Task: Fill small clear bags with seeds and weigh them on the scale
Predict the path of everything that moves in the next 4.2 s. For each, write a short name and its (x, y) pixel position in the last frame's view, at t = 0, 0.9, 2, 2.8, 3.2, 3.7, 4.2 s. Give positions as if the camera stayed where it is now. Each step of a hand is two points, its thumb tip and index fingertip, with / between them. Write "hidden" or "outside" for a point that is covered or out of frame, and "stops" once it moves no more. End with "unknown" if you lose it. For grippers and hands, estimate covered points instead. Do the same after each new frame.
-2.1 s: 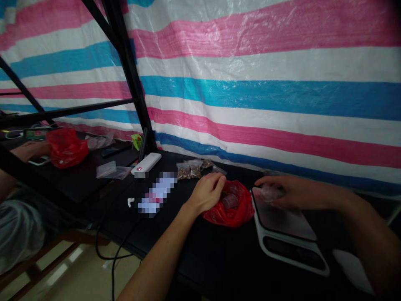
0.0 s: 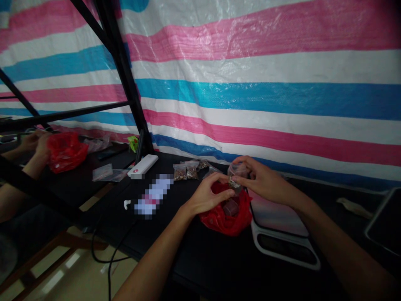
small clear bag of seeds: (238, 174) (225, 187) (227, 186) (230, 187) (196, 171) (197, 171) (192, 171)
empty small clear bag: hidden hidden hidden hidden (270, 175) (263, 171) (220, 174)
left hand: (236, 192)/(232, 184) (225, 178)/(225, 181) (227, 179)/(224, 178) (228, 179)/(226, 178) (191, 161)/(191, 164) (202, 165)/(202, 163) (225, 179)/(225, 181)
right hand: (233, 178)/(231, 165) (228, 178)/(229, 183) (232, 179)/(232, 179) (227, 178)/(226, 178) (268, 165)/(267, 165) (267, 171)/(267, 172) (224, 189)/(222, 188)

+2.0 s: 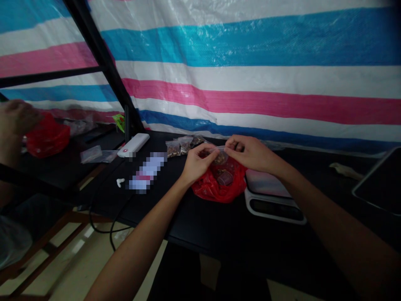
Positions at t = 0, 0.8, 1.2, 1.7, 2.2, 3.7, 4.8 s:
small clear bag of seeds: (221, 158) (224, 158) (189, 146) (189, 145) (184, 145) stops
red plastic bag: (219, 181) (219, 181) (219, 181) (219, 181) (219, 181) (222, 169) (222, 167)
empty small clear bag: hidden hidden (266, 145) (260, 142) (213, 147) (211, 148) (204, 148)
small clear plastic scoop cup: (225, 177) (225, 177) (225, 177) (225, 177) (225, 177) (225, 170) (224, 166)
left hand: (221, 151)/(218, 150) (222, 150)/(220, 150) (183, 136)/(183, 139) (194, 139)/(194, 137) (219, 151)/(219, 154) (206, 159)/(212, 150) (215, 162)/(210, 147)
right hand: (226, 150)/(226, 151) (221, 149)/(220, 150) (266, 135)/(265, 136) (263, 142)/(263, 143) (218, 160)/(216, 161) (233, 172)/(224, 169) (223, 171)/(222, 168)

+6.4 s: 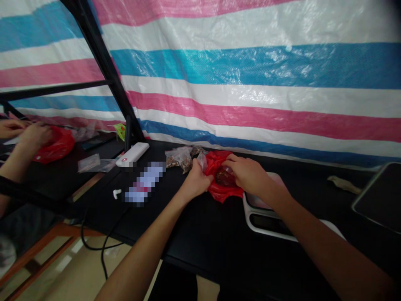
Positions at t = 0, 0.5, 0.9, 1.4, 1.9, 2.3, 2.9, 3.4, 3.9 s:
red plastic bag: (222, 177) (222, 176) (225, 179) (222, 181) (219, 181) (219, 182) (216, 182) (213, 182) (216, 178)
empty small clear bag: (202, 161) (205, 158) (216, 168) (247, 150) (252, 153) hidden hidden hidden hidden
small clear plastic scoop cup: (227, 173) (228, 175) (227, 177) (227, 179) (227, 179) (228, 179) (239, 154) (245, 163) hidden
left hand: (213, 178)/(205, 166) (211, 165)/(207, 161) (214, 172)/(218, 163) (211, 171)/(211, 175) (189, 164)/(185, 154) (200, 165)/(209, 158) (211, 166)/(203, 165) (201, 169)/(196, 169) (199, 163)/(199, 161)
right hand: (237, 174)/(223, 167) (228, 179)/(219, 170) (220, 171)/(216, 166) (253, 148)/(260, 155) (258, 156)/(263, 149) (231, 174)/(226, 172) (233, 159)/(229, 153) (236, 171)/(235, 167) unknown

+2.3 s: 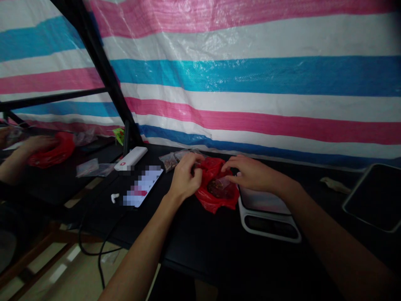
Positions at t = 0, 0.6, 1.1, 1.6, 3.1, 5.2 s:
small clear bag of seeds: (180, 156) (180, 156) (180, 156) (180, 156) (180, 156) (211, 184)
red plastic bag: (216, 185) (213, 185) (210, 185) (213, 181) (216, 189) (218, 201)
small clear plastic scoop cup: (224, 181) (234, 157) (240, 166) hidden hidden hidden
left hand: (196, 168)/(205, 162) (207, 169)/(200, 168) (197, 172)/(193, 173) (195, 167)/(196, 164) (199, 178)/(200, 177) (213, 187)/(216, 188)
right hand: (226, 177)/(222, 175) (228, 162)/(225, 157) (232, 173)/(230, 170) unknown

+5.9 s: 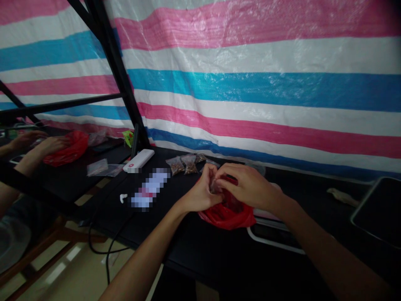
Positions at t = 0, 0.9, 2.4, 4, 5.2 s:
small clear bag of seeds: (216, 184) (221, 189) (229, 181) (224, 182) (261, 168)
left hand: (225, 196)/(218, 177) (224, 179)/(220, 188) (207, 184)/(209, 184) (200, 175)/(203, 173) (218, 169)/(220, 161)
right hand: (221, 180)/(217, 181) (222, 184)/(214, 167) (229, 178)/(232, 174) (227, 177)/(229, 178) unknown

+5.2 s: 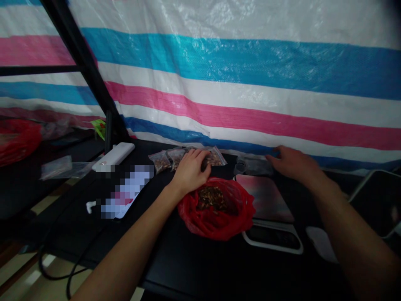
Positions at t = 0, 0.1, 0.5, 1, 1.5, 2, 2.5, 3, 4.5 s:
small clear bag of seeds: (216, 157) (219, 158) (219, 164) (216, 172) (218, 172) (218, 173) (212, 162) (220, 173) (221, 186)
left hand: (209, 164)/(211, 155) (212, 165)/(217, 155) (217, 170)/(219, 159) (223, 165)/(218, 170) (223, 168)/(220, 169) (220, 168)/(218, 172) (211, 165)/(210, 169) (212, 169)/(212, 173) (219, 204)/(226, 195)

